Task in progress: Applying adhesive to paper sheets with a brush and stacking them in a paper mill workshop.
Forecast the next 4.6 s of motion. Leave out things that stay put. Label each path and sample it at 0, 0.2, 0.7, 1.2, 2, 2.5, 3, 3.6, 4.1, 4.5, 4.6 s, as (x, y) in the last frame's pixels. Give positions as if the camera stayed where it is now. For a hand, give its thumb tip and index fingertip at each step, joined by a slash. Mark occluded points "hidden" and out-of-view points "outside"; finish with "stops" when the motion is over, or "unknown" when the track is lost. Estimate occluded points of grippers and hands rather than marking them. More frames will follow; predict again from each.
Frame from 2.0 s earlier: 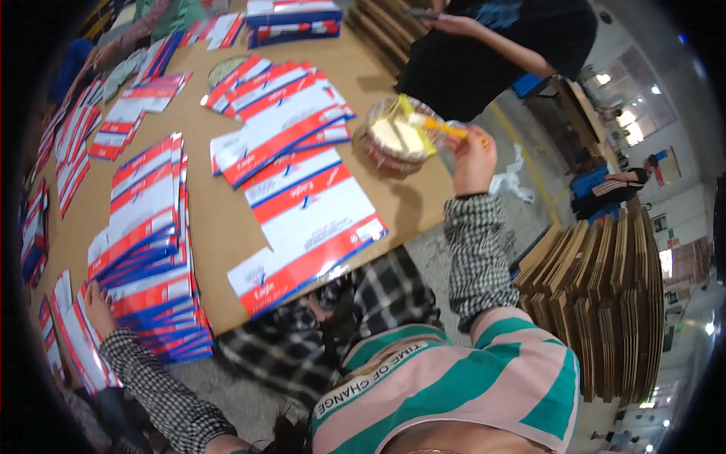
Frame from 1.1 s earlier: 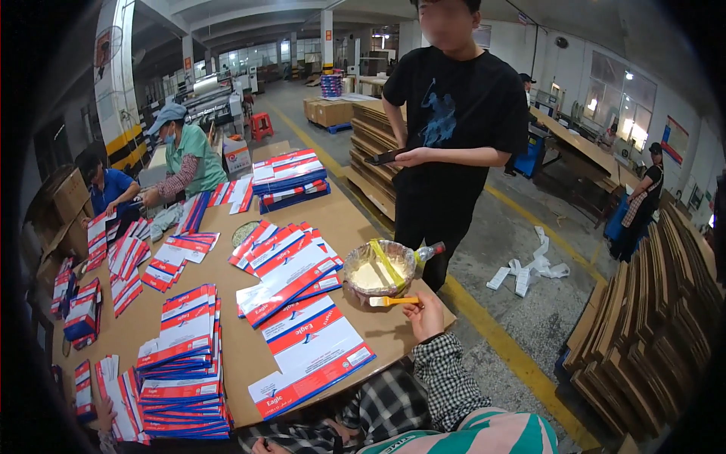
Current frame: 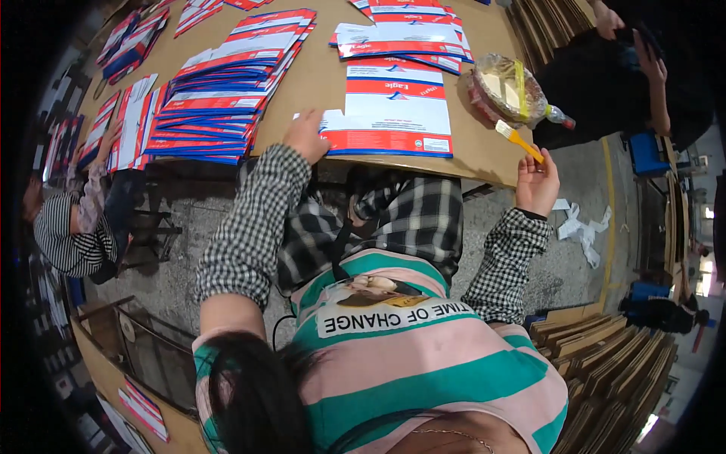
yellow-handled glue brush: (518, 141) (506, 138) (479, 126) (465, 112) (499, 124) (527, 139) (536, 139) (513, 122) (427, 93) (359, 93) (358, 100)
red, white and blue Eagle carton sheet: (408, 25) (408, 25) (408, 25) (414, 23) outside (425, 17) (415, 15) (396, 14) (399, 16) (409, 37) (403, 51)
left hand: (324, 144)/(316, 115) (333, 149)/(329, 107) (332, 129)/(326, 106) (374, 57)/(364, 40) (366, 32)/(367, 23) (366, 28)/(374, 24) (369, 41)/(371, 37) (346, 40)/(350, 37) (345, 44)/(348, 39) (336, 74)/(341, 68) (335, 81)/(340, 75)
right hand: (548, 154)/(542, 148) (539, 147)/(532, 142) (513, 129)/(506, 125) (503, 110)/(495, 106) (535, 129)/(528, 123) (561, 148)/(554, 141) (570, 151)/(564, 144) (550, 134)/(544, 128) (452, 70)/(444, 67) (369, 63)/(365, 64) (365, 74)/(361, 75)

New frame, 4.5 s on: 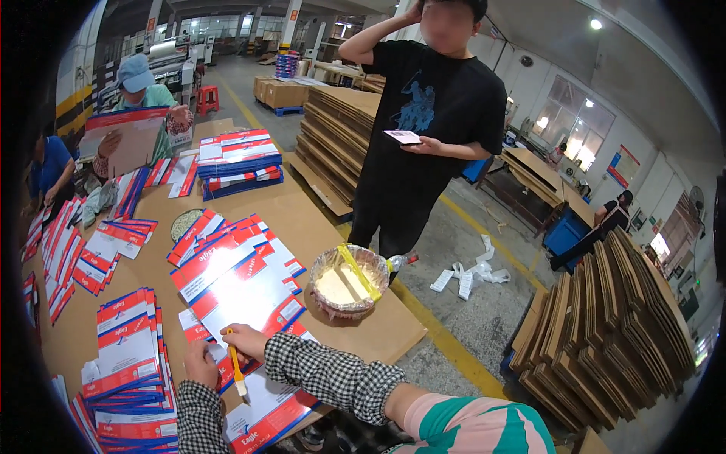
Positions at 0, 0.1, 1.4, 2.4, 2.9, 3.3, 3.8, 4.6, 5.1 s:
yellow-handled glue brush: (236, 367) (239, 372) (269, 331) (251, 344) (257, 335) (278, 377) (277, 407) (267, 404) (270, 406)
red, white and blue Eagle carton sheet: (238, 293) (242, 310) (259, 328) (255, 322) (261, 334) (253, 335) (255, 341) (267, 331) (267, 333)
left hand: (205, 356)/(205, 349) (209, 363)/(209, 357) (226, 355)/(225, 361) (228, 367)/(227, 368) (225, 373)/(226, 374) (225, 365)/(222, 352) (236, 387)/(236, 368) (239, 393)/(236, 372) (242, 390)/(233, 367)
right hand: (224, 336)/(221, 333) (227, 346)/(224, 344) (283, 310)/(276, 315) (263, 325)/(260, 332) (266, 316)/(260, 322) (267, 347)/(259, 347) (262, 379)/(256, 380) (253, 375)/(252, 385) (257, 377)/(258, 388)

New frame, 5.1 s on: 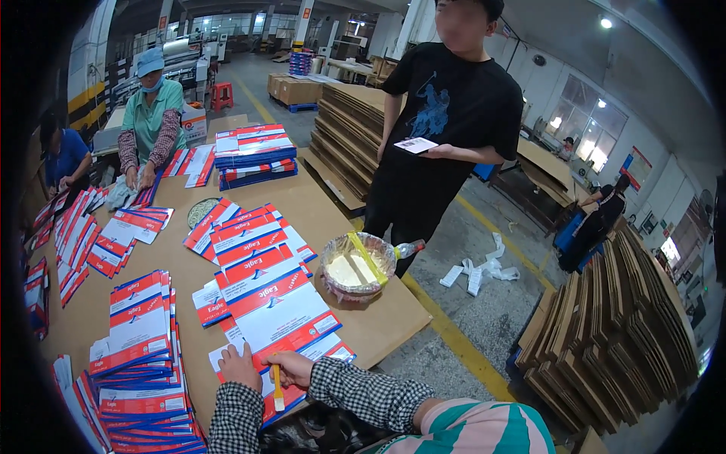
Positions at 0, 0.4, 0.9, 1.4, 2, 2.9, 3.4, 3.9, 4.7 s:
yellow-handled glue brush: (277, 386) (292, 383) (296, 381) (302, 381) (310, 382) (278, 331) (238, 300) (303, 367) (375, 255)
left hand: (250, 369)/(243, 347) (250, 368)/(240, 344) (250, 368)/(237, 342) (248, 368)/(238, 347) (237, 366)/(236, 358) (238, 355)/(231, 337) (241, 354)/(233, 340) (228, 354)/(228, 350) (238, 364)/(227, 340)
right hand: (266, 356)/(267, 367) (282, 356)/(276, 363) (288, 351)/(282, 358) (294, 352)/(287, 359) (303, 354)/(297, 360) (300, 312)/(290, 317) (266, 285)/(253, 285) (301, 339)/(291, 347) (390, 244)/(382, 246)

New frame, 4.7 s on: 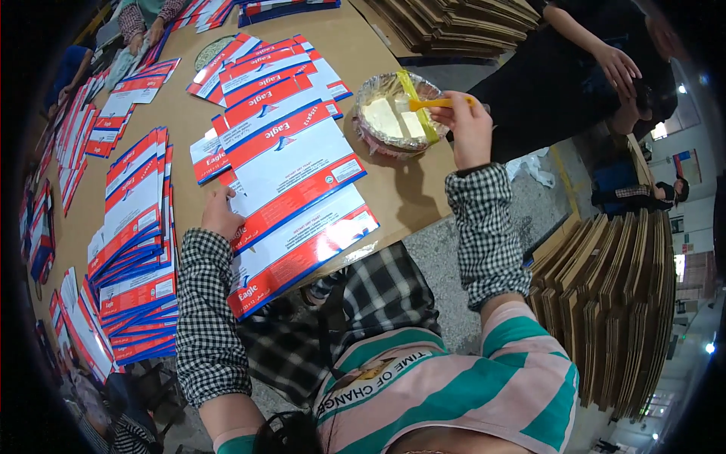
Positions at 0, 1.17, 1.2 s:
yellow-handled glue brush: (431, 103) (392, 114) (392, 114)
right hand: (454, 94)/(442, 94) (405, 109)/(399, 107) (404, 110)/(397, 108)

